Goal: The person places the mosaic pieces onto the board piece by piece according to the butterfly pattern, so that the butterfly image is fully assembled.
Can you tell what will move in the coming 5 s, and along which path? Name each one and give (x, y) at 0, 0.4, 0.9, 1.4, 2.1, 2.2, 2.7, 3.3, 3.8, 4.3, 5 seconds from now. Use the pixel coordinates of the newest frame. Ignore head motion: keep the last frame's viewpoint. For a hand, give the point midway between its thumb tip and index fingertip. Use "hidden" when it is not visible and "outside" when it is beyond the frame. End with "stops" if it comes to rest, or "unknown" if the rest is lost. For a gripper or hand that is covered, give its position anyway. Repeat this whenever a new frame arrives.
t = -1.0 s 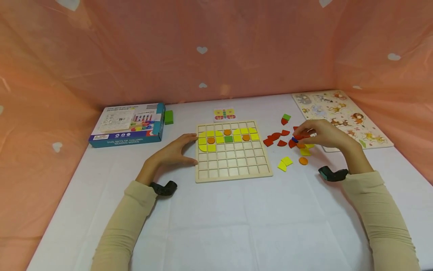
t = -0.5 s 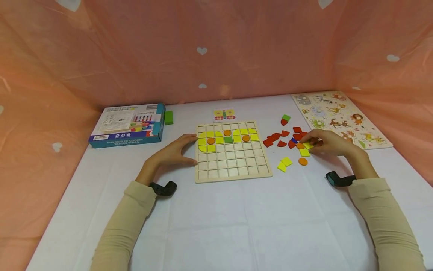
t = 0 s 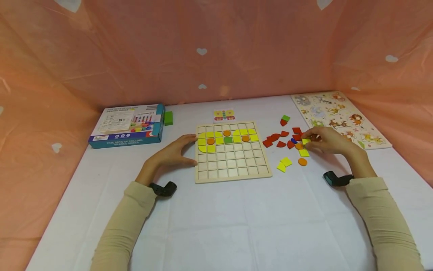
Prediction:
yellow square tile: (306, 141) (261, 130) (218, 142) (220, 147) stops
green square tile: (286, 118) (286, 118) (286, 118) (286, 118) (286, 118) (286, 118) (286, 118) (287, 118) (252, 115) (228, 144) (229, 147)
right hand: (301, 142) (258, 131) (215, 143) (213, 149) (235, 126) (251, 118) (282, 117) (282, 118) (247, 117) (222, 145) (224, 148)

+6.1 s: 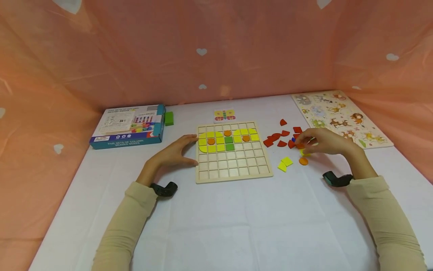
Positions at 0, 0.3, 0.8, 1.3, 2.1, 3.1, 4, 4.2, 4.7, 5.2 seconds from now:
yellow square tile: (302, 153) (304, 152) (304, 151) (293, 143) (239, 144) stops
yellow square tile: (287, 161) (287, 161) (287, 161) (287, 161) (287, 161) (287, 161) (287, 161) (288, 162) (288, 161) (267, 143)
right hand: (297, 149) (301, 154) (301, 153) (289, 146) (235, 146) (239, 141) (285, 161) (284, 164) (283, 165) (263, 147)

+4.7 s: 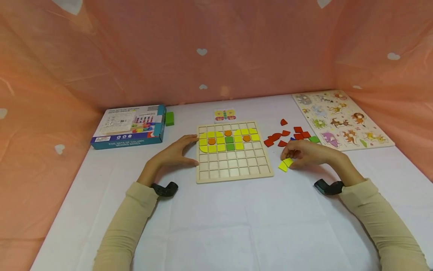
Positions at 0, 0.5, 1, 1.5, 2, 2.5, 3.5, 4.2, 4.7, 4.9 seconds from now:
yellow square tile: (288, 161) (267, 143) (248, 145) stops
yellow quarter-circle tile: (283, 166) (283, 166) (283, 166) (283, 166) (282, 165) (267, 146) (256, 144) stops
right hand: (283, 165) (263, 147) (243, 146) (259, 155) (278, 168) (264, 150) (253, 145) (262, 132) (281, 120) (281, 122)

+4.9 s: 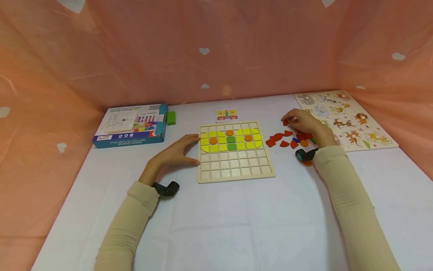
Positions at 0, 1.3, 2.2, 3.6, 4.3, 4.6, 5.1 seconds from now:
red quarter-circle tile: (286, 123) (206, 157) stops
red square tile: (300, 130) (300, 130) (300, 130) (294, 128) (219, 142) (215, 153) (214, 157)
right hand: (283, 123) (202, 158) (206, 154) (290, 129) (216, 145) (209, 155) (209, 157)

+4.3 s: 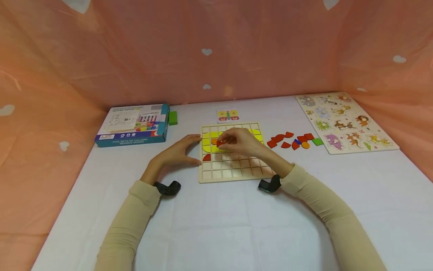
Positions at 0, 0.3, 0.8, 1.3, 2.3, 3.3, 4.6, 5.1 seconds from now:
red square tile: (221, 142) (216, 153) (215, 157) stops
red square tile: (309, 136) (309, 136) (309, 136) (309, 136) (308, 135) (225, 153) stops
right hand: (218, 145) (211, 155) (210, 157) (250, 140) (303, 135) (219, 155) (234, 151) (296, 139)

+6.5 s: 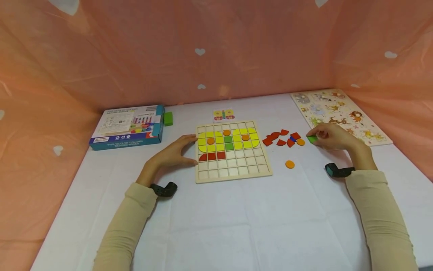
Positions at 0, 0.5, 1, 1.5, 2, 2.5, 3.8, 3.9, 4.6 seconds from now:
green square tile: (312, 139) (271, 134) (234, 151) (230, 155) stops
red square tile: (295, 136) (295, 136) (295, 136) (295, 136) (295, 136) (295, 136) (295, 136) (295, 136) (262, 136)
right hand: (309, 140) (269, 135) (229, 152) (224, 156) (223, 156) (225, 156) (293, 136) (293, 136) (259, 137)

